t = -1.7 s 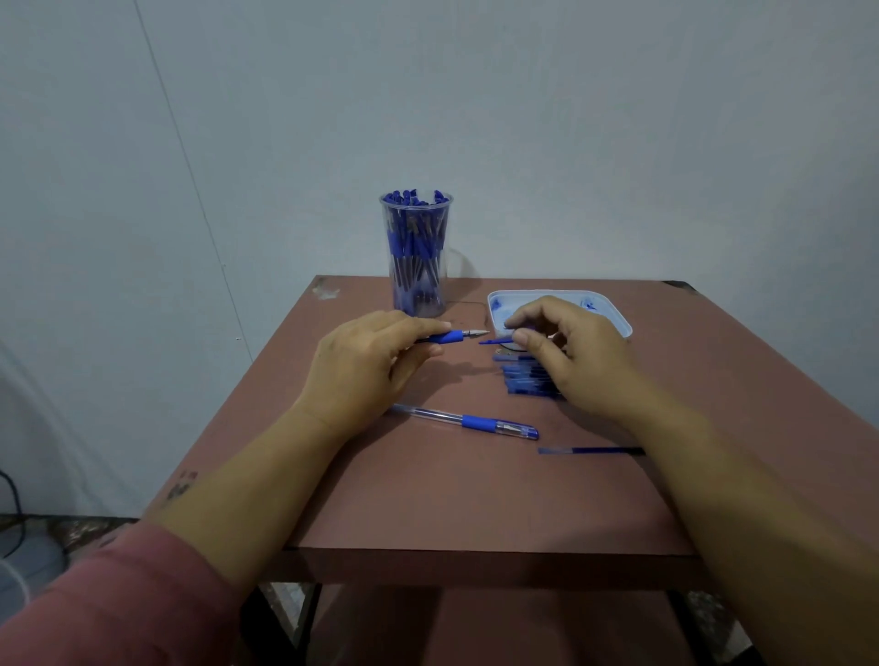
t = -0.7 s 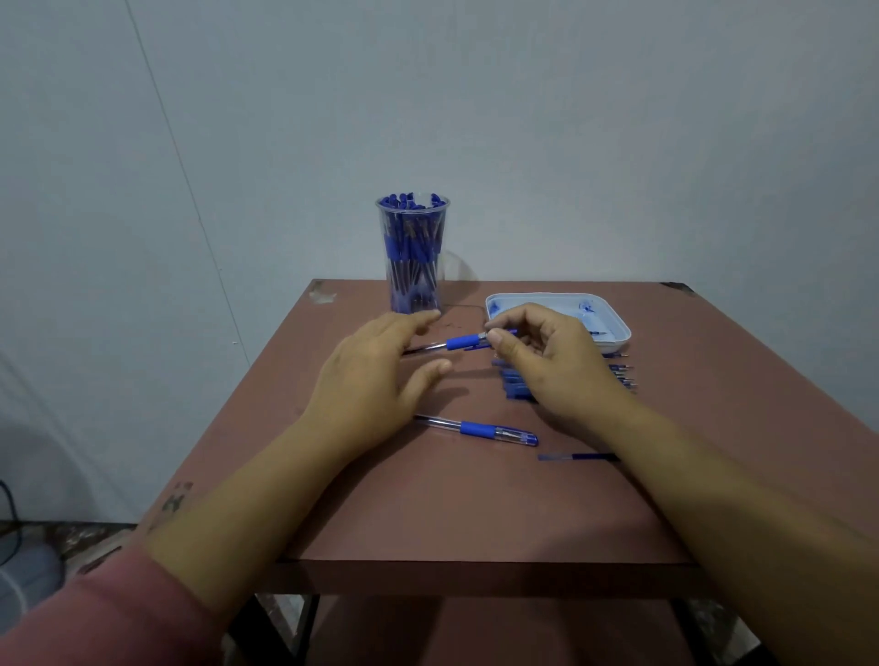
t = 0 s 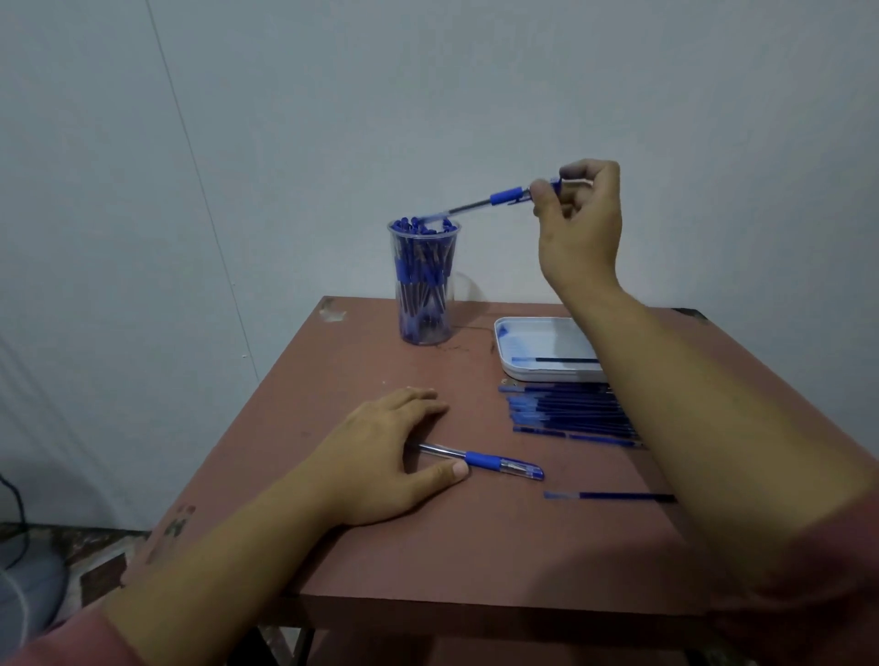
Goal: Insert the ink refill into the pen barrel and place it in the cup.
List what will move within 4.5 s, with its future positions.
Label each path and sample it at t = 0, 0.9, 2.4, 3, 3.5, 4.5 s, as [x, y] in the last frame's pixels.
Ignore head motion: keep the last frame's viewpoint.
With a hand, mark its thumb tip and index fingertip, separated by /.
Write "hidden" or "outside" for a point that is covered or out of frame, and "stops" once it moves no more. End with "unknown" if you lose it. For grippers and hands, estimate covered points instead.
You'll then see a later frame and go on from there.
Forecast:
clear pen with blue grip: [477, 459] [477, 459] [461, 397] [462, 398] [459, 394] [467, 399]
clear pen cap with blue clip: [523, 470] [523, 470] [492, 394] [524, 391] [498, 439] [506, 454]
left hand: [463, 465]/[452, 394] [462, 464]/[453, 393] [456, 400]/[473, 384] [445, 401]/[475, 380] [456, 397]/[465, 377] [461, 403]/[470, 384]
right hand: [539, 182]/[563, 176] [466, 256]/[457, 244] [498, 391]/[499, 385] [534, 386]/[538, 386] [502, 429]/[505, 426] [487, 408]/[487, 392]

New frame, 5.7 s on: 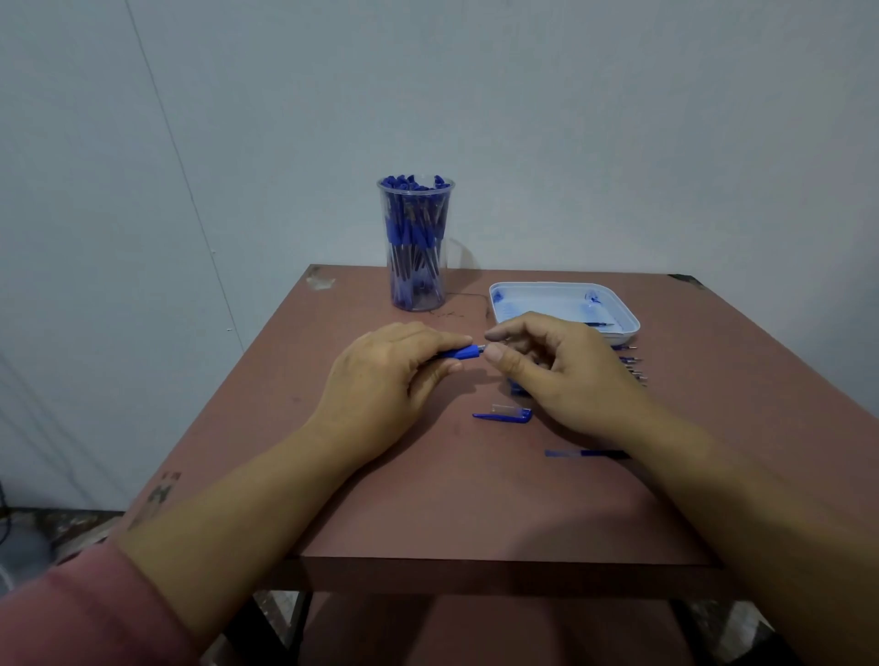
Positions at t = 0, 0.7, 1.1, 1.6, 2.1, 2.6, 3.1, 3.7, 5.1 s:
metal cone pen tip: [486, 349] [487, 349] [510, 336] [501, 380] [493, 393] stops
blue ink refill: hidden hidden [488, 346] [475, 339] [487, 342] [491, 356] [502, 353] [563, 351] [562, 352]
blue ink refill: [595, 324] [595, 324] [595, 324] [595, 324] [595, 324] [595, 324] [595, 324] [595, 324] [553, 322]
left hand: [457, 356]/[463, 337] [457, 355]/[463, 336] [454, 353]/[460, 333] [442, 347]/[447, 326] [444, 353]/[452, 332] [455, 359]/[464, 341] stops
right hand: [487, 347]/[483, 339] [487, 351]/[480, 335] [503, 342]/[495, 331] [503, 381]/[486, 379] [508, 342]/[504, 333] [507, 359]/[498, 341] [517, 356]/[500, 332] [572, 351]/[562, 359] [562, 318]/[566, 321]

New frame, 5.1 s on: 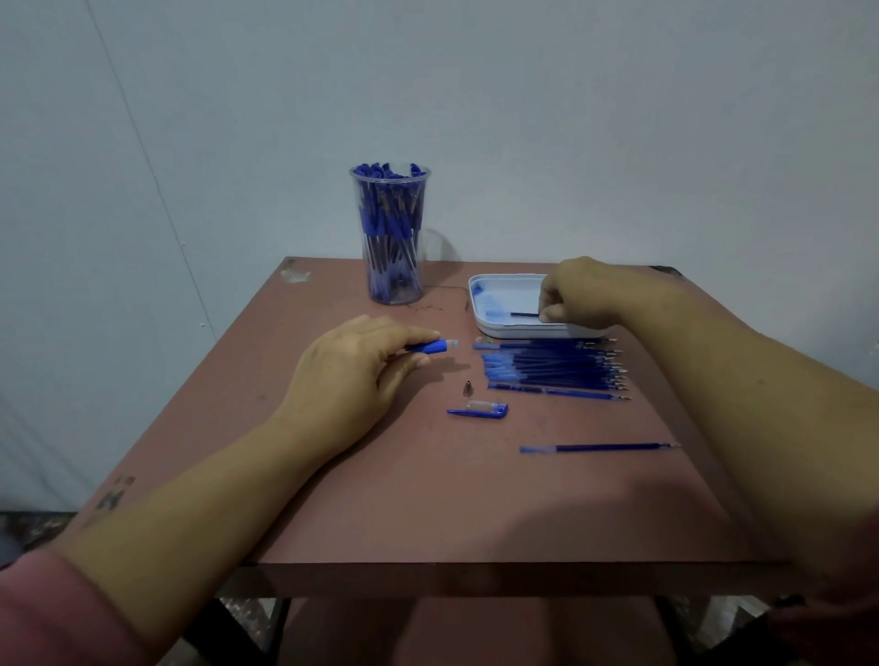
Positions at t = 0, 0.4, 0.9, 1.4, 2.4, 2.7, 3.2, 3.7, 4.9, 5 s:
metal cone pen tip: [468, 389] [468, 389] [468, 389] [468, 389] [468, 389] [468, 389] [465, 387] [478, 343] [467, 355] [472, 354]
blue ink refill: [532, 314] [510, 335] [513, 343] [510, 347] [493, 343] [469, 344] [457, 339] [463, 348] hidden hidden
right hand: [542, 311]/[546, 314] [525, 338]/[522, 342] [531, 349]/[527, 351] [524, 354]/[523, 353] [510, 342]/[509, 337] [489, 343]/[485, 321] [454, 390]/[452, 386] [482, 345]/[476, 336] [470, 357]/[463, 340] [468, 367]/[465, 332]

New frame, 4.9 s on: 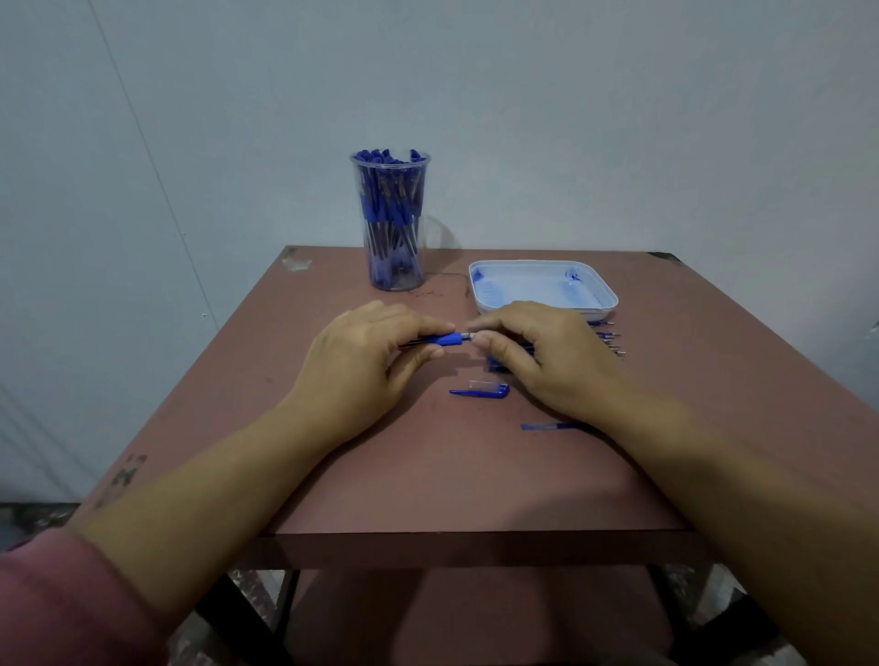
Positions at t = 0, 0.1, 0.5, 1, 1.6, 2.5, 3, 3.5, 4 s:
clear pen with blue grip: [445, 339] [445, 338] [447, 338] [435, 330] [448, 341] [486, 133] [417, 140] hidden hidden
clear pen cap with blue clip: [482, 390] [482, 390] [482, 390] [477, 391] [475, 341] [527, 123] [429, 106] hidden hidden
clear plastic cup of pens: [393, 222] [393, 222] [393, 222] [393, 222] [393, 222] [393, 222] [393, 222] [398, 223] [439, 280]
left hand: [439, 341]/[446, 322] [439, 341]/[446, 323] [441, 343]/[447, 323] [425, 335]/[435, 316] [438, 342]/[446, 327] [376, 227]/[365, 182] [392, 216]/[370, 153] [382, 212]/[380, 154] [415, 260]/[408, 179]
right hand: [472, 338]/[464, 322] [470, 348]/[467, 314] [469, 339]/[467, 329] [473, 394]/[473, 380] [479, 340]/[475, 332] [521, 120]/[545, 101] [430, 112]/[423, 90] [414, 209]/[418, 142] [455, 271]/[477, 170]

